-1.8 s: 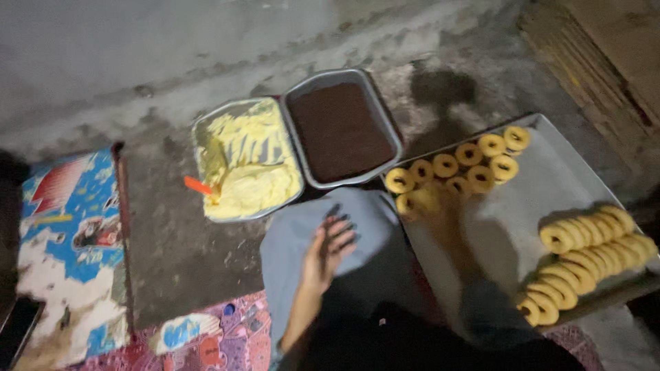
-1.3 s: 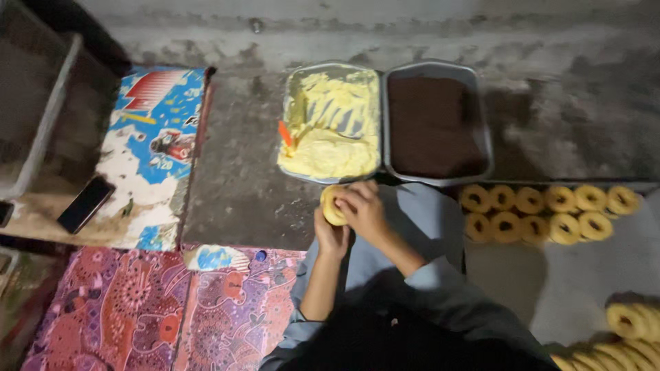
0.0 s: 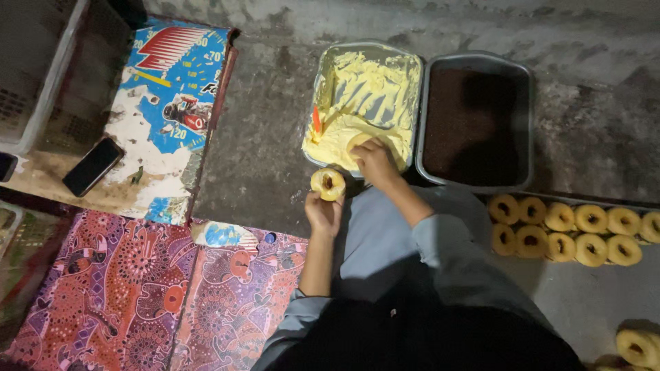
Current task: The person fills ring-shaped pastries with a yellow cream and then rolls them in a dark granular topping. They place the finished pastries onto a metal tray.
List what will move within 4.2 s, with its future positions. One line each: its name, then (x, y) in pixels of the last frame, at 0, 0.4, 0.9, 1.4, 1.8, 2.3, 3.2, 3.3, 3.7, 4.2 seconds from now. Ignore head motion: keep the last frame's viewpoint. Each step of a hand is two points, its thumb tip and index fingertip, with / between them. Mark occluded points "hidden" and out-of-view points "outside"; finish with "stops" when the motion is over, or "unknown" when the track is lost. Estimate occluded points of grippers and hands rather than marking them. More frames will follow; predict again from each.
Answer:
ring pastry: (360, 145) (359, 147) (367, 166) (479, 158) (480, 161) (493, 172) (653, 269) stops
ring pastry: (327, 184) (331, 186) (362, 184) (459, 151) (457, 158) (496, 174) hidden hidden hidden hidden
ring pastry: (637, 346) (637, 346) (637, 346) (637, 346) (637, 346) (637, 346) (637, 346) (633, 341) (614, 321) (410, 212)
ring pastry: hidden hidden hidden hidden hidden hidden hidden hidden (632, 331) (399, 220)
left hand: (316, 189)/(327, 176) (316, 190)/(327, 176) (352, 180)/(363, 168) (457, 165)/(451, 155) (444, 156)/(456, 154) (470, 164)/(471, 162) (382, 177)/(385, 171) (380, 178)/(383, 171) (424, 211)/(428, 209) (384, 207)/(394, 199)
right hand: (356, 162)/(349, 154) (353, 163)/(348, 157) (379, 178)/(378, 167) (496, 158)/(495, 153) (497, 165)/(506, 152) (524, 180)/(515, 171) outside (643, 341)/outside (619, 312)/(648, 319) (413, 211)/(422, 193)

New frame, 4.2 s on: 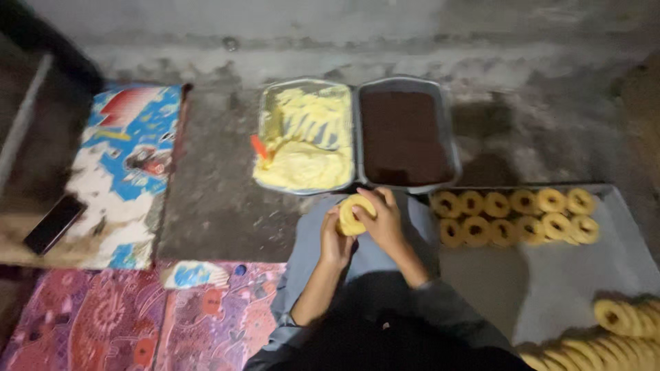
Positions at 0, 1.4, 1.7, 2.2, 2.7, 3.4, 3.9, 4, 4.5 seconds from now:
ring pastry: (358, 211) (284, 181) (303, 169) (391, 160) (431, 165) (448, 182) (458, 265) (457, 266) (456, 254)
ring pastry: (349, 220) (285, 201) (295, 199) (359, 183) (399, 158) (438, 186) hidden hidden hidden
left hand: (335, 211)/(344, 203) (274, 202)/(285, 191) (278, 202)/(290, 192) (347, 179)/(357, 174) (395, 161)/(392, 161) (405, 171)/(399, 168) (378, 174)/(371, 164) (378, 176)/(370, 165) (346, 189)/(339, 178)
right hand: (357, 208)/(361, 190) (292, 194)/(285, 186) (307, 186)/(300, 175) (385, 170)/(386, 160) (450, 164)/(444, 160) (463, 190)/(457, 187) (457, 272)/(462, 268) (461, 270)/(469, 267) (606, 330)/(640, 335)

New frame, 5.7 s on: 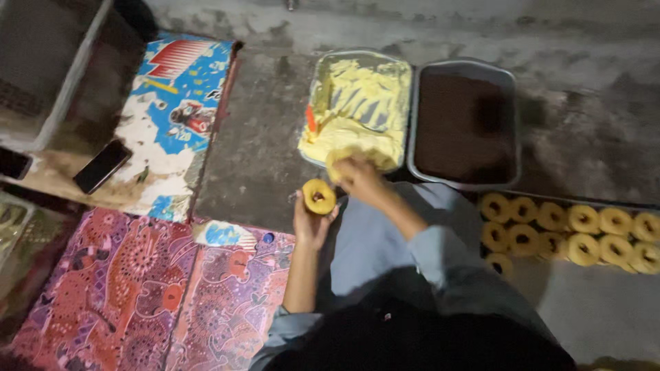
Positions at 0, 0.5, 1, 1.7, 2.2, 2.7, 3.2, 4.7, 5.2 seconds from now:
ring pastry: (342, 162) (343, 141) (351, 139) (434, 146) (479, 168) (466, 145) (560, 259) (516, 271) (516, 271)
ring pastry: (319, 197) (322, 176) (324, 172) (392, 164) (441, 160) (446, 156) (548, 263) hidden hidden
ring pastry: hidden hidden hidden outside outside outside outside (635, 347) (436, 203)
ring pastry: hidden hidden hidden hidden hidden hidden hidden (636, 352) (408, 201)
left hand: (297, 193)/(317, 187) (301, 176)/(319, 165) (309, 176)/(320, 166) (378, 163)/(389, 156) (433, 164)/(437, 160) (430, 156)/(442, 152) (431, 160)/(429, 153) (431, 201)/(432, 196) (397, 186)/(409, 176)
right hand: (339, 179)/(336, 168) (339, 159)/(334, 151) (342, 154)/(339, 145) (427, 148)/(427, 142) (500, 168)/(493, 161) (461, 153)/(477, 137) (561, 259)/(560, 252) (649, 331)/outside (438, 202)/(433, 185)

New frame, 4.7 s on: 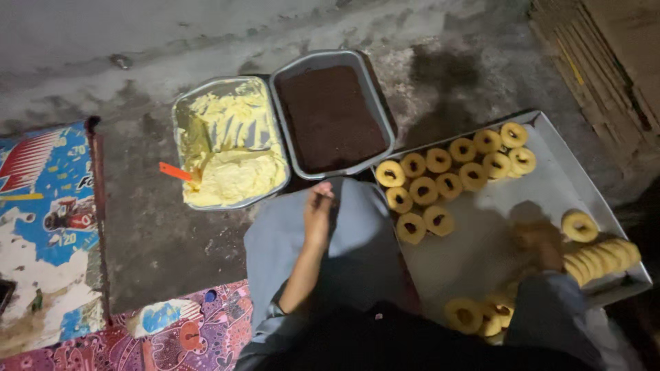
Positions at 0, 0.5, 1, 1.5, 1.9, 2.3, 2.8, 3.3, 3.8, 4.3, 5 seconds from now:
ring pastry: (528, 236) (310, 205) (215, 212) (213, 196) (210, 208) (209, 213) (240, 190) (335, 139) (361, 140) (343, 138) (456, 207)
ring pastry: (539, 235) (299, 208) (222, 229) (225, 220) (221, 221) (223, 220) (241, 203) (305, 165) (327, 144) (345, 152) hidden
left hand: (330, 193)/(329, 188) (284, 199)/(294, 183) (203, 231)/(217, 215) (208, 227)/(218, 212) (206, 228)/(217, 211) (210, 225)/(218, 211) (235, 212)/(239, 198) (293, 167)/(303, 161) (318, 143)/(323, 146) (328, 152)/(339, 148) (314, 172)/(308, 162)
right hand: (540, 214)/(550, 213) (320, 198)/(311, 184) (220, 224)/(215, 211) (224, 213)/(215, 207) (222, 213)/(214, 206) (226, 218)/(216, 208) (250, 203)/(241, 195) (335, 146)/(333, 136) (369, 142)/(366, 131) (351, 141)/(351, 134) (491, 211)/(496, 209)

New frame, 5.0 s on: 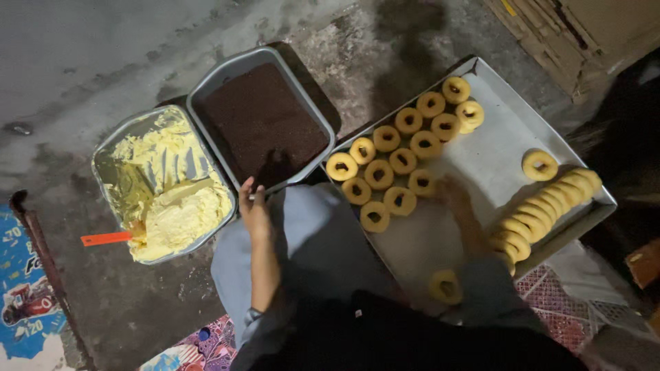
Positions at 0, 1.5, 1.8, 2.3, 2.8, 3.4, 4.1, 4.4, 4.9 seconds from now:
ring pastry: (539, 165) (277, 276) (226, 273) (172, 273) (167, 250) (176, 220) (221, 221) (291, 158) (285, 147)
ring pastry: hidden (266, 266) (206, 292) (182, 283) (195, 269) (191, 269) (223, 230) (256, 170) (268, 158)
left hand: (260, 189)/(252, 181) (250, 259)/(265, 236) (177, 298)/(193, 268) (156, 295)/(175, 271) (171, 284)/(186, 260) (168, 286)/(181, 263) (209, 232)/(221, 215) (253, 173)/(252, 167) (255, 166)/(265, 160)
right hand: (449, 173)/(453, 169) (284, 280)/(277, 262) (221, 263)/(226, 251) (187, 284)/(167, 281) (177, 264)/(162, 262) (176, 240)/(167, 237) (229, 235)/(214, 227) (282, 163)/(277, 157) (284, 149)/(279, 141)

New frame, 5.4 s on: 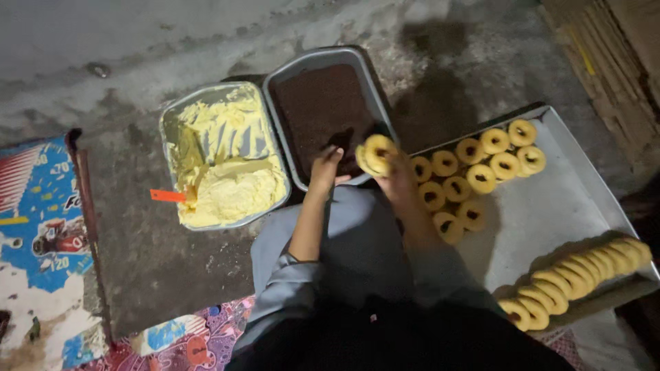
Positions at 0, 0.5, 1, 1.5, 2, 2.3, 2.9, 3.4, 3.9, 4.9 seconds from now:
ring pastry: (379, 154) (500, 204) (490, 195) stops
ring pastry: hidden hidden (526, 303) (496, 254) (300, 215) (228, 235) (212, 216) (215, 194) (214, 217) (348, 132)
ring pastry: hidden hidden (512, 310) (485, 249) (286, 229) (227, 240) (224, 236) (232, 233) (226, 234) (314, 130)
left hand: (339, 151)/(335, 148) (333, 162)/(310, 145) (294, 188)/(274, 175) (356, 215)/(354, 199) (261, 222)/(284, 203) (210, 239)/(225, 225) (199, 243)/(219, 223) (217, 242)/(224, 229) (207, 241)/(218, 227) (321, 137)/(311, 133)
right hand: (389, 156)/(384, 147) (505, 198)/(511, 197) (502, 300)/(534, 289) (485, 259)/(517, 248) (293, 212)/(294, 191) (236, 253)/(226, 231) (221, 232)/(209, 230) (223, 208)/(211, 206) (226, 234)/(214, 229) (351, 131)/(352, 123)

